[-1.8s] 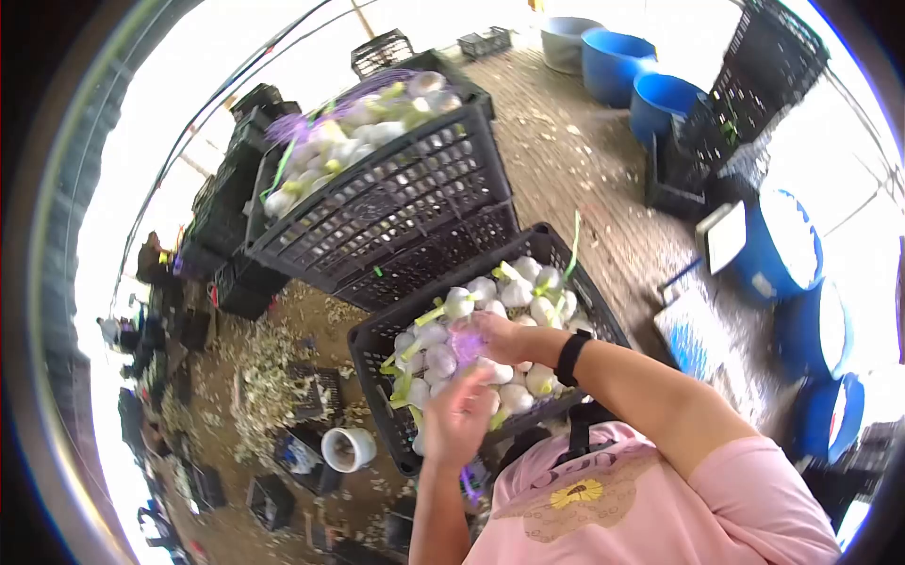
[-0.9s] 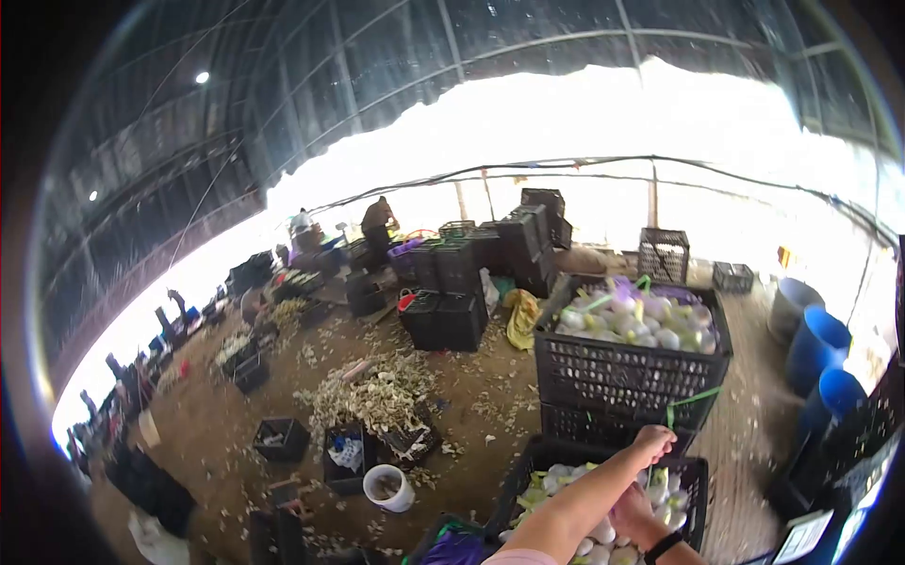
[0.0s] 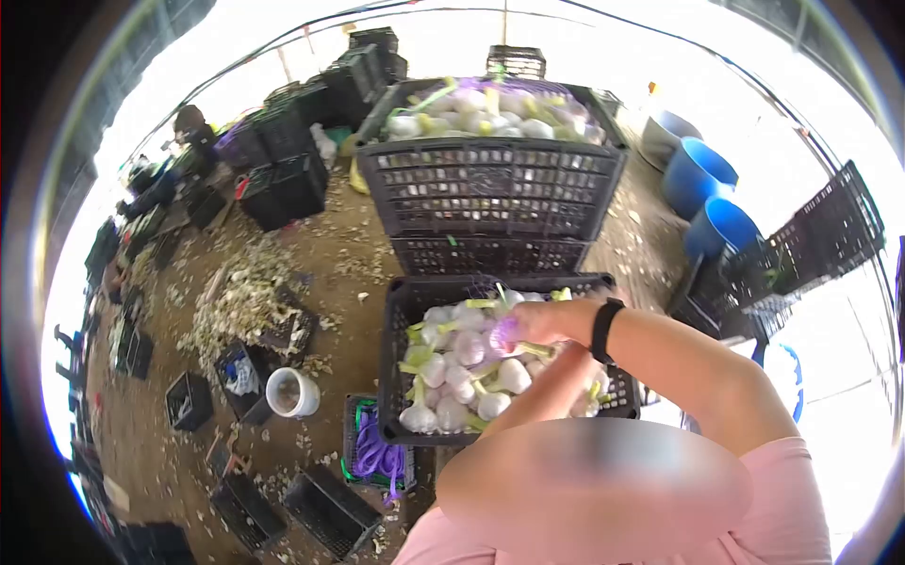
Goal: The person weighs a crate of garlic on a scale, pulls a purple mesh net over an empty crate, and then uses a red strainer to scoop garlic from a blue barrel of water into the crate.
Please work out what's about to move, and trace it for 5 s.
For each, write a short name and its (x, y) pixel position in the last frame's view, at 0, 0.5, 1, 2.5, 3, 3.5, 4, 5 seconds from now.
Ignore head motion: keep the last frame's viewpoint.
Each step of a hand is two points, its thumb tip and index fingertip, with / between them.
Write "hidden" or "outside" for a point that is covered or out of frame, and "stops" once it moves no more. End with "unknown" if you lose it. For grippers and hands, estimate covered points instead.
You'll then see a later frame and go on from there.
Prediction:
green tie string: (590, 259) (603, 282) (612, 281) (544, 408) (550, 416) (524, 266) (513, 294) (530, 279)
purple mesh net: (503, 333) (523, 330) hidden (493, 356) (524, 350) (524, 354) (536, 350) (537, 343)
left hand: (615, 318)/(607, 304) (533, 408)/(542, 398) (604, 328)/(583, 313) (519, 315)/(513, 316) (533, 302)/(526, 310) (532, 311)/(533, 327) (525, 309)/(524, 319) (532, 315)/(526, 315)
right hand: (505, 342)/(510, 349) (516, 338)/(510, 344) (514, 364)/(504, 347) (504, 350)/(505, 344) (564, 317)/(565, 311) (543, 246)/(546, 241) (532, 295)/(537, 300) (541, 313)/(536, 311)

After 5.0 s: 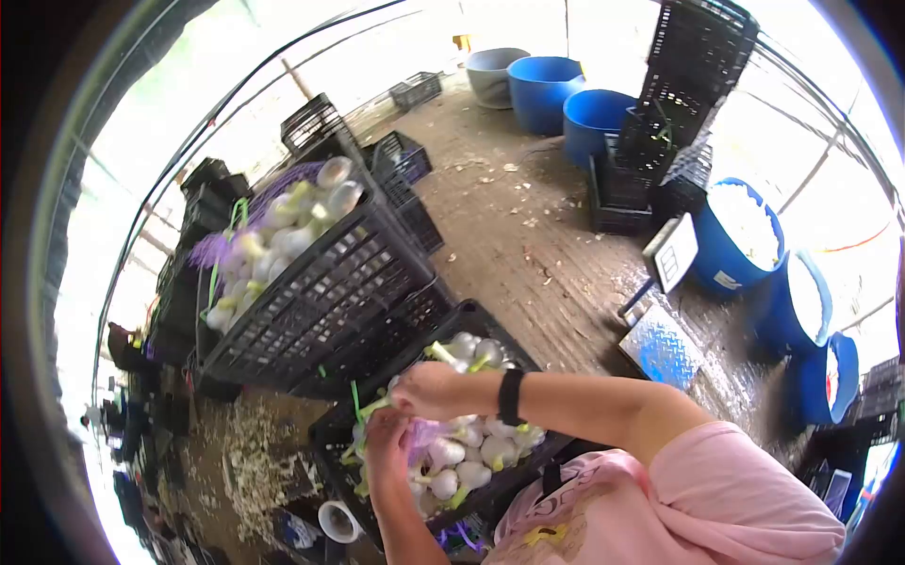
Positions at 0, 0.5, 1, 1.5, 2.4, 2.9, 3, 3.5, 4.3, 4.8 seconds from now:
green tie string: (361, 410) (390, 429) (413, 454) (484, 502) stops
purple mesh net: hidden hidden (472, 547) (472, 547) (476, 542) (470, 515) (477, 550) outside outside outside
left hand: (404, 412)/(400, 414) (396, 420)/(387, 413) (419, 464)/(414, 461) outside (464, 534)/(463, 536) (479, 561)/(483, 561) outside outside outside outside
right hand: (408, 408)/(406, 405) (401, 411)/(399, 420) (419, 374)/(419, 373) outside (454, 527)/(459, 529) (433, 494)/(436, 493) (424, 489)/(427, 488) outside outside outside

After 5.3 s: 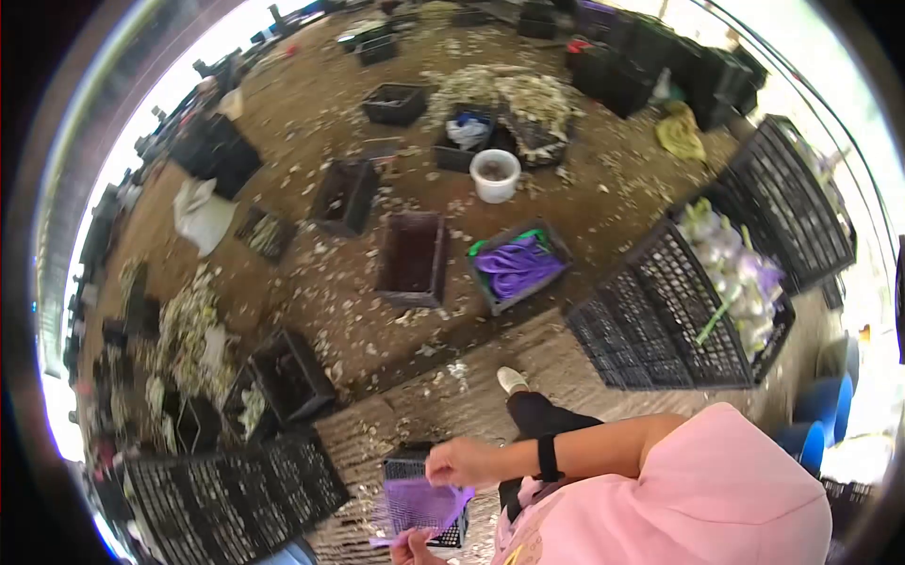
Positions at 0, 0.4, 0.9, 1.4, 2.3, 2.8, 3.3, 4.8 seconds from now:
purple mesh net: (424, 506) (631, 461) hidden hidden outside outside outside outside
left hand: (413, 533)/(414, 531) (503, 494)/(502, 490) unknown
right hand: (435, 481)/(433, 475) (434, 422)/(432, 428) unknown

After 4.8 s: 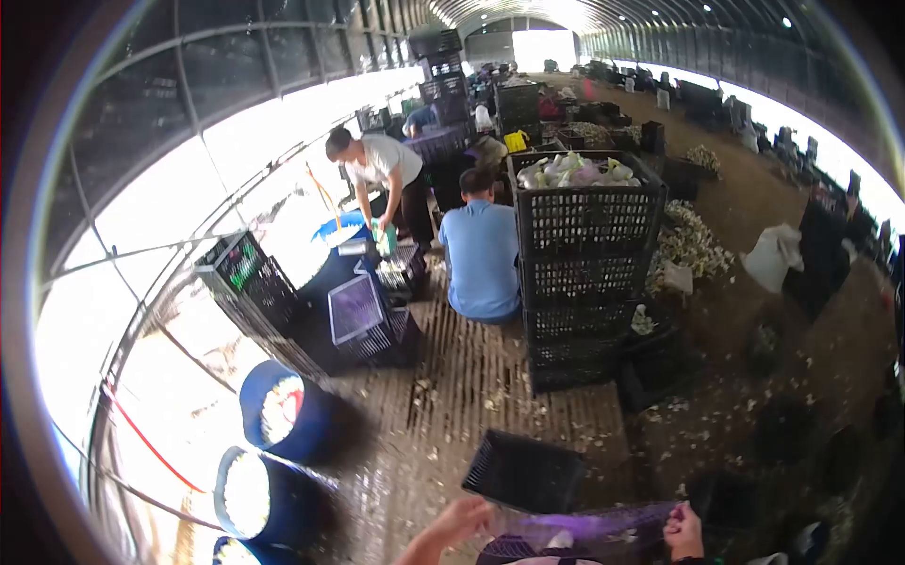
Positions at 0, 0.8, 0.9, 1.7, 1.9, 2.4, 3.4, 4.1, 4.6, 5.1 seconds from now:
purple mesh net: (583, 524) (463, 434) (468, 429) (424, 422) (449, 442) (451, 457) (427, 392) (420, 437) (471, 448) (442, 432)
left hand: (492, 510)/(489, 517) (381, 371)/(383, 371) (377, 352)/(378, 353) (364, 375)/(366, 371) (356, 377)/(358, 370) (360, 394)/(369, 394) (359, 356)/(360, 346) (340, 421)/(347, 422) (336, 445)/(344, 443) (361, 393)/(363, 392)
right hand: (686, 502)/(681, 508) (582, 493)/(583, 493) (603, 482)/(600, 485) (525, 477)/(529, 485) (604, 492)/(594, 498) (528, 486)/(525, 486) (496, 420)/(505, 405) (533, 439)/(526, 447) (563, 427)/(555, 433) (552, 452)/(548, 461)

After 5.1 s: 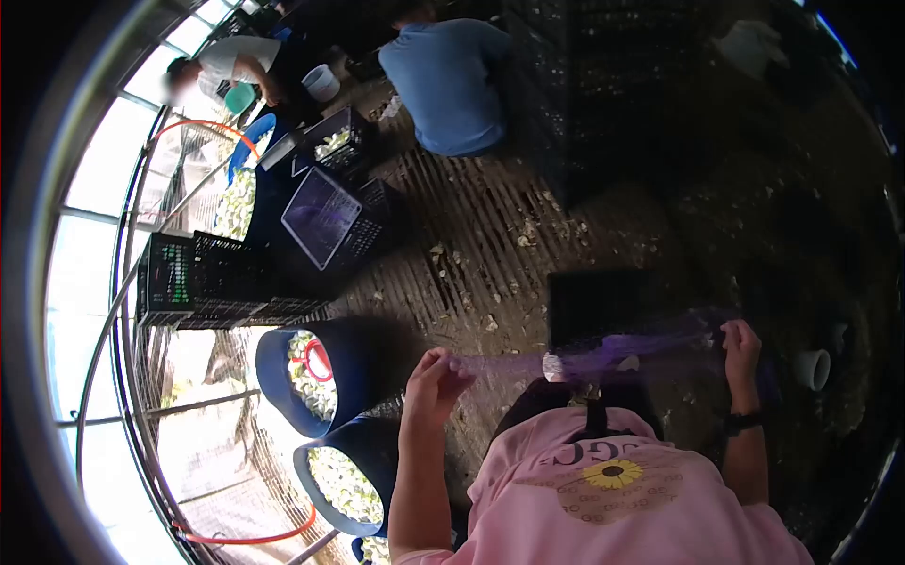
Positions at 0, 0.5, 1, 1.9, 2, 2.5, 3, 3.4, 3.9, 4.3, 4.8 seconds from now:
purple mesh net: (608, 353) (610, 336) (638, 306) (748, 390) (734, 337) (676, 246) (716, 349) (676, 240) (618, 300) (636, 317) (619, 286)
left hand: (449, 356)/(450, 352) (441, 340)/(450, 354) (522, 317)/(529, 327) (665, 341)/(664, 343) (652, 318)/(652, 321) (574, 322)/(578, 323) (616, 330)/(618, 331) (558, 297)/(562, 301) (532, 328)/(533, 331) (562, 349)/(563, 351) (535, 285)/(536, 291)
right hand: (731, 321)/(725, 331) (733, 301)/(723, 309) (720, 316)/(713, 320) (805, 404)/(802, 407) (796, 318)/(797, 318) (730, 207)/(732, 215) (796, 324)/(795, 330) (707, 167)/(706, 176) (673, 281)/(671, 286) (694, 296)/(690, 299) (673, 269)/(671, 271)

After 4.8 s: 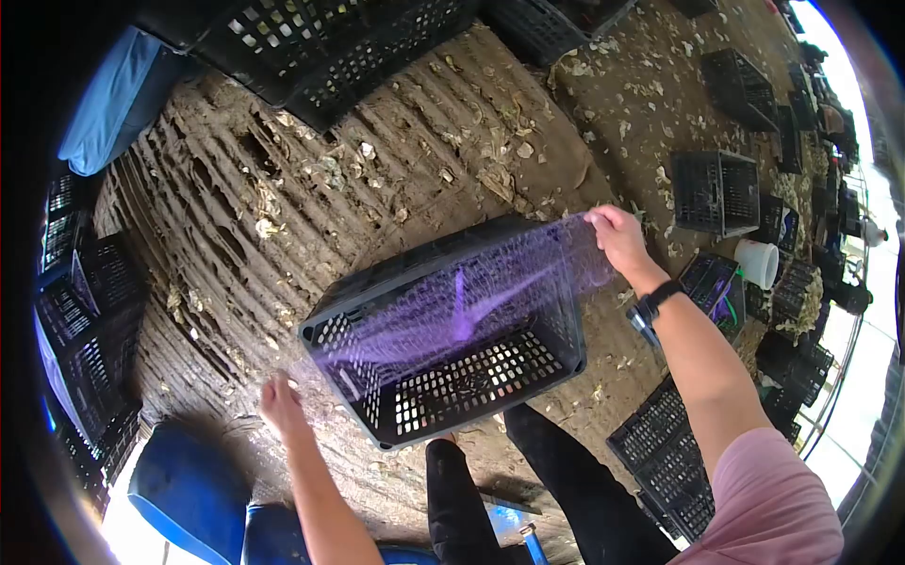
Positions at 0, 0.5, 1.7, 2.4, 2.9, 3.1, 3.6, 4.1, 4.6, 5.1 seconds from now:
purple mesh net: (464, 311) (451, 315) (434, 322) (461, 334) (465, 338) (466, 334) (465, 338) (459, 339) (456, 325) (455, 319)
left hand: (281, 373)/(288, 386) (278, 363)/(279, 373) (305, 386)/(314, 396) (374, 445)/(376, 433) (372, 456)/(377, 457) (369, 434)/(374, 430) (290, 368)/(305, 358) (293, 349)/(297, 349) (277, 291)/(282, 303) (333, 366)/(326, 359)
right hand: (593, 216)/(587, 219) (598, 256)/(597, 275) (599, 275)/(595, 285) (600, 351)/(596, 349) (599, 356)/(595, 355) (595, 359)/(593, 358) (587, 332)/(580, 330) (539, 230)/(544, 220) (545, 229)/(553, 221) (542, 228)/(553, 222)

